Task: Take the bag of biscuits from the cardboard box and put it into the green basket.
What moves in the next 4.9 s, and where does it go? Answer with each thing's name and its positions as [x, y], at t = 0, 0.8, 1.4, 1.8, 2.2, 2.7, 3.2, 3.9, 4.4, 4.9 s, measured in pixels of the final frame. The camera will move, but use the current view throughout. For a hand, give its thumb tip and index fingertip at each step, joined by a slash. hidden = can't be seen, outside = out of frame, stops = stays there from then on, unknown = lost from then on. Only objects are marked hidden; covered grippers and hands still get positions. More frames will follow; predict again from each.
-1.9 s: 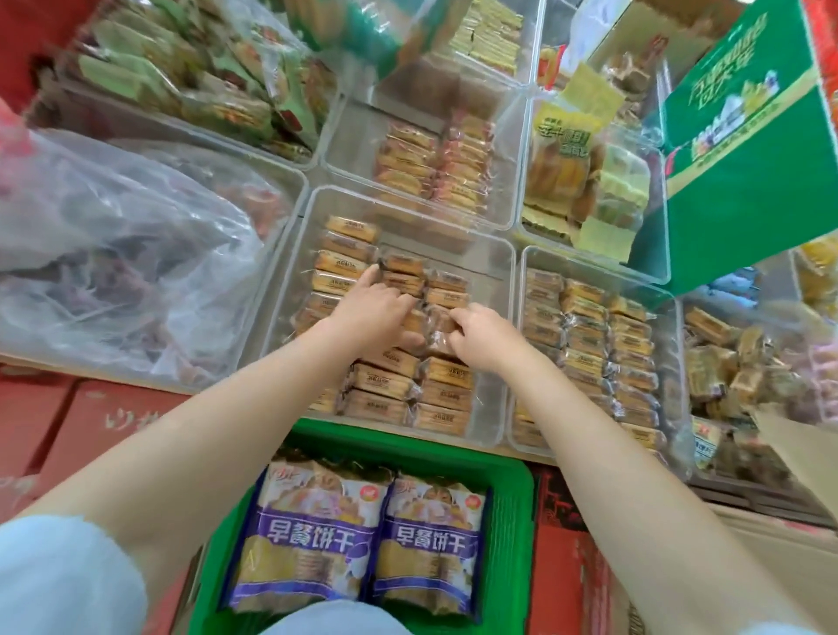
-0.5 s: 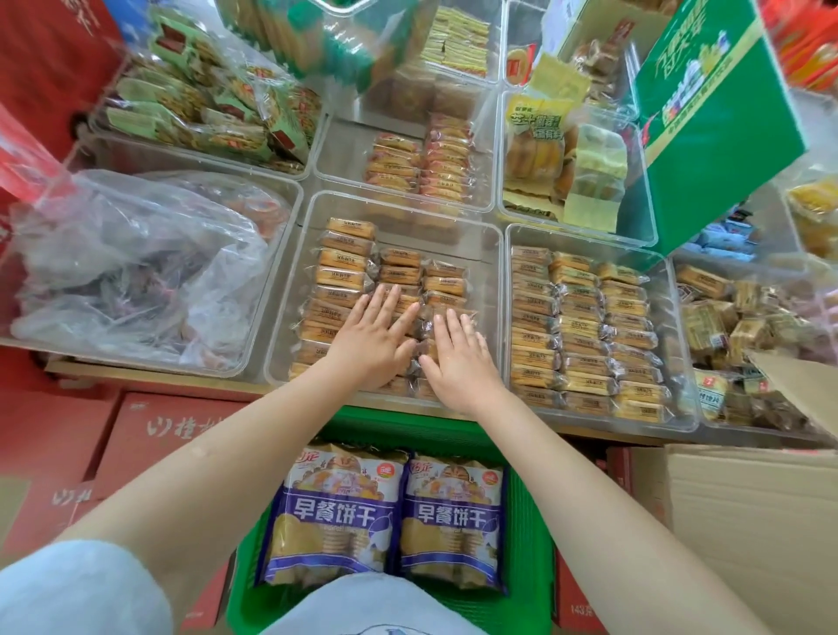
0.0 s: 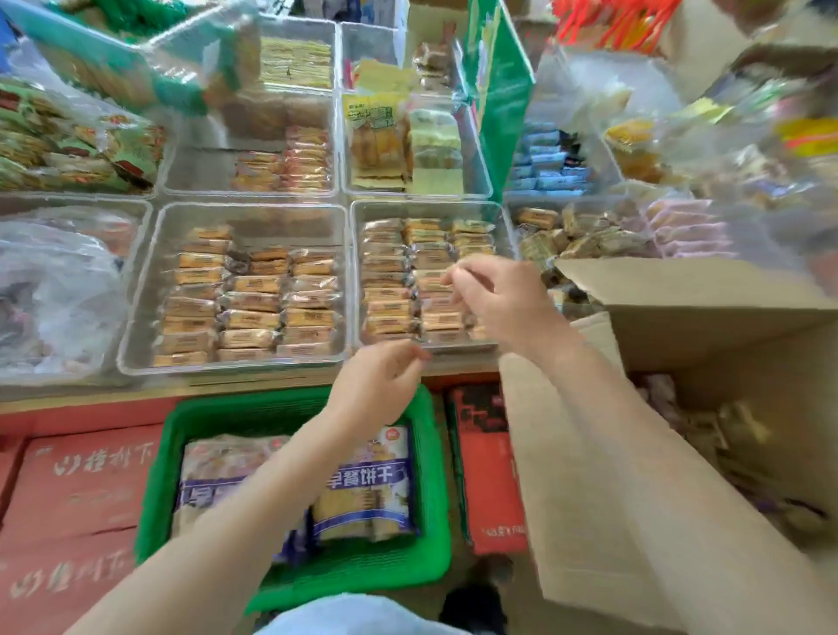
small wrapped brown biscuit pack: hidden hidden [617, 446] [620, 401] [739, 350] [364, 334] [275, 242] [265, 271] stops
left hand: [411, 353]/[422, 345] [697, 408]/[661, 400] [712, 406]/[694, 404] [690, 407]/[683, 378] [792, 389]/[737, 296] [410, 358]/[357, 303] [258, 320]/[239, 290] [253, 318]/[240, 289] [244, 331]/[247, 315] [664, 396]/[660, 385]
right hand: [448, 270]/[436, 288] [624, 447]/[624, 403] [644, 435]/[639, 394] [624, 427]/[612, 411] [740, 346]/[701, 374] [394, 320]/[381, 335] [292, 255]/[293, 241] [265, 269]/[268, 260] [292, 279]/[291, 282] [687, 319]/[686, 360]

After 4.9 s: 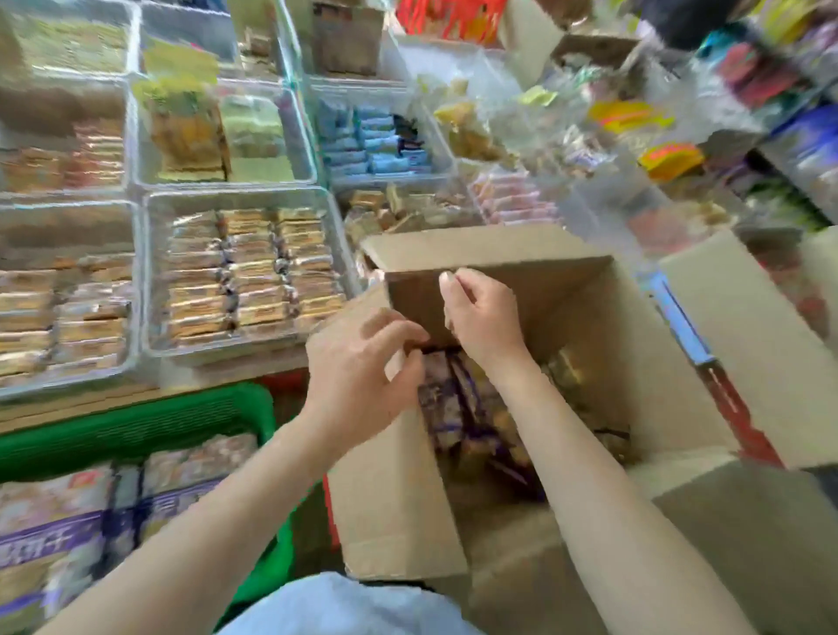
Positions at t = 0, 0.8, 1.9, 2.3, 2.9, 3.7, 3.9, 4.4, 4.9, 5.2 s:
small wrapped brown biscuit pack: hidden [509, 383] [2, 259] [19, 255] [31, 264] stops
small wrapped brown biscuit pack: [477, 459] [477, 459] [477, 459] [477, 459] [477, 459] [477, 459] [477, 459] [471, 456] [462, 338] [339, 344]
left hand: [407, 349]/[414, 340] [494, 351]/[486, 331] outside outside outside [467, 387]/[403, 337] [447, 391]/[400, 340] [446, 389]/[403, 341] [491, 368]/[450, 300] [322, 308]/[327, 328]
right hand: [439, 273]/[447, 313] [494, 372]/[488, 380] [22, 269]/[39, 257] [31, 254]/[35, 237] [7, 305]/[34, 278] [481, 334]/[470, 345] [474, 401]/[475, 409] [478, 446]/[460, 440] [470, 333]/[463, 356] [377, 293]/[359, 350]

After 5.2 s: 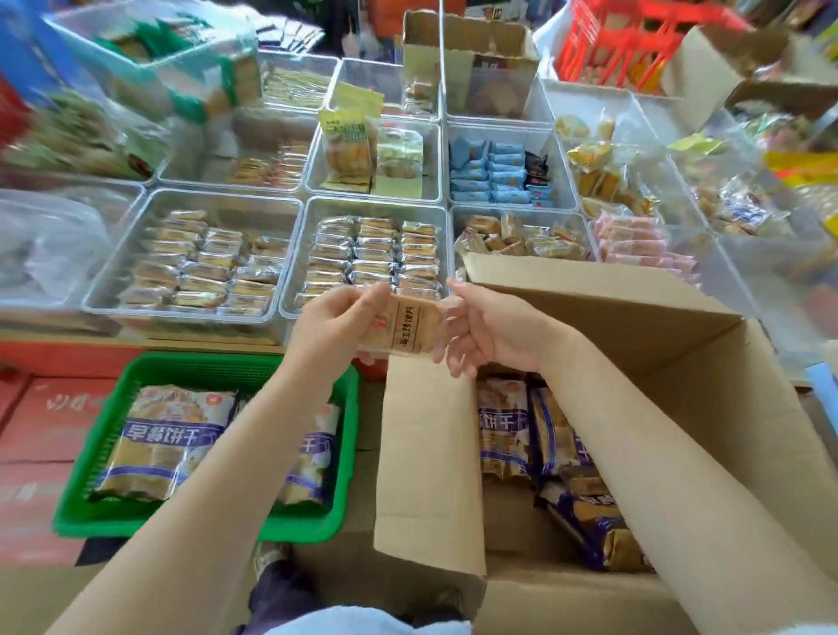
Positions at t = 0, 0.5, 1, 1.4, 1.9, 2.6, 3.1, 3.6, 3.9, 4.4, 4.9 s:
small wrapped brown biscuit pack: [403, 326] [183, 234] [222, 211] [218, 225] [230, 225] stops
small wrapped brown biscuit pack: [588, 481] [588, 481] [588, 481] [588, 481] [588, 481] [588, 481] [596, 489] [573, 376] [493, 327] [193, 263] [243, 193]
left hand: [392, 287]/[395, 308] [143, 237]/[165, 254] [170, 277]/[171, 271] [173, 282]/[172, 279] [211, 285]/[221, 290] [559, 429]/[554, 412] [555, 418]/[538, 392] [580, 409]/[541, 341] [516, 378]/[472, 295] [203, 286]/[181, 248] [210, 231]/[208, 207]
right hand: [446, 289]/[420, 337] [191, 244]/[211, 242] [226, 216]/[233, 205] [227, 235]/[232, 215] [230, 253]/[227, 262] [607, 452]/[607, 447] [580, 498]/[581, 475] [583, 348]/[539, 377] [518, 297]/[462, 316] [205, 268]/[210, 267] [245, 199]/[248, 188]

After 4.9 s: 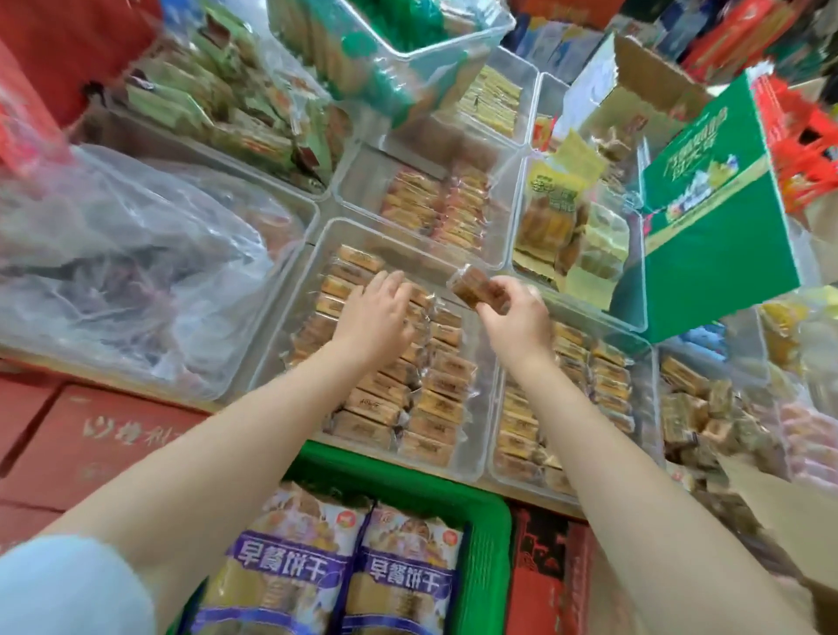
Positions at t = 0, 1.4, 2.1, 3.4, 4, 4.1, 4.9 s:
small wrapped brown biscuit pack: [478, 288] [412, 276] hidden hidden [411, 278] stops
small wrapped brown biscuit pack: hidden hidden hidden outside [543, 435] [499, 392] [443, 338]
left hand: [414, 318]/[409, 276] [412, 320]/[403, 278] outside/[736, 627] outside [493, 466]/[476, 420] [427, 443]/[414, 395] [395, 410]/[387, 364]
right hand: [484, 303]/[486, 283] [415, 310]/[411, 278] outside outside [561, 475]/[554, 445] [515, 424]/[509, 395] [456, 369]/[453, 329]

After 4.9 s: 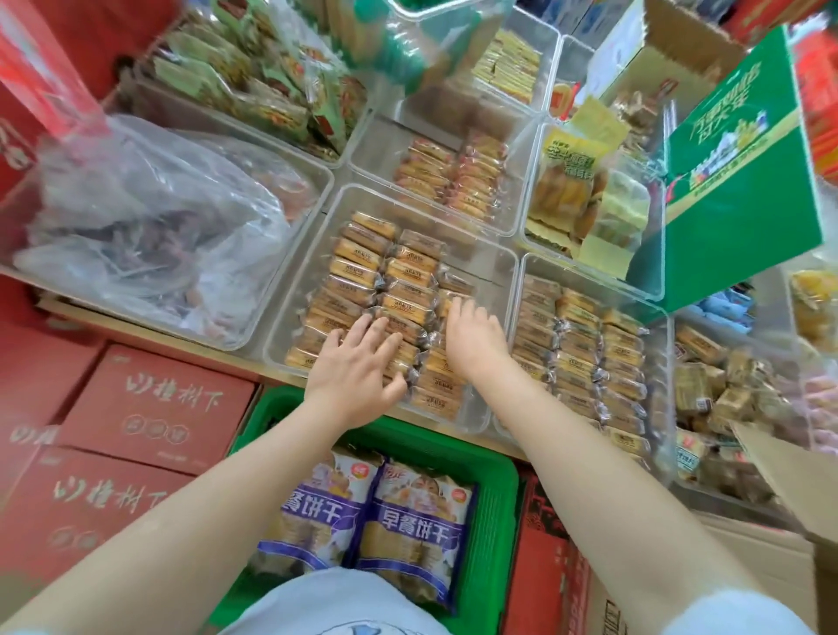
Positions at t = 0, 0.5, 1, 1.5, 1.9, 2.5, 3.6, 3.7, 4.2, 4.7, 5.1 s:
small wrapped brown biscuit pack: hidden hidden outside outside outside [551, 368] [465, 285] stops
left hand: [403, 367]/[398, 325] [634, 550]/[633, 533] outside outside outside [499, 370]/[499, 390] [389, 353]/[382, 307] [394, 360]/[385, 327] outside outside outside/[766, 632]
right hand: [465, 332]/[463, 294] [721, 504]/[691, 495] outside [783, 633]/[776, 634] outside [577, 407]/[574, 382] [454, 344]/[445, 319] [466, 365]/[450, 351] outside outside/[789, 623] outside/[761, 600]

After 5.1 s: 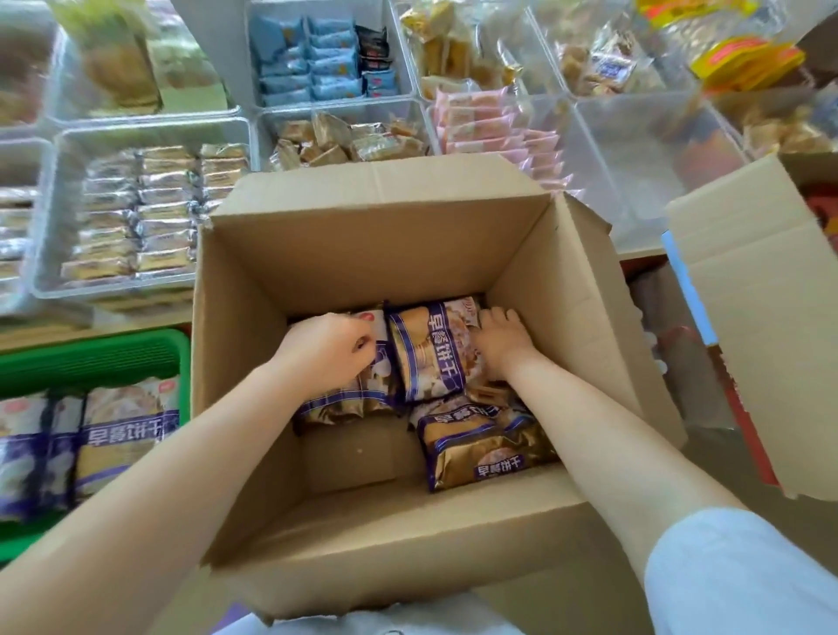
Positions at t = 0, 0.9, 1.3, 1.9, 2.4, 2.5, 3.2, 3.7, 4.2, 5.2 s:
small wrapped brown biscuit pack: hidden [4, 225] outside outside outside outside outside stops
small wrapped brown biscuit pack: [488, 391] hidden hidden hidden hidden hidden hidden [471, 401] [464, 393] outside
left hand: [369, 335]/[368, 337] [9, 256]/[11, 229] outside outside outside outside outside [406, 432]/[416, 406] [366, 388]/[370, 377] outside
right hand: [479, 365]/[473, 327] [37, 243]/[43, 218] outside outside outside/[5, 179] outside/[7, 179] outside [447, 385]/[462, 379] [466, 405]/[468, 393] outside

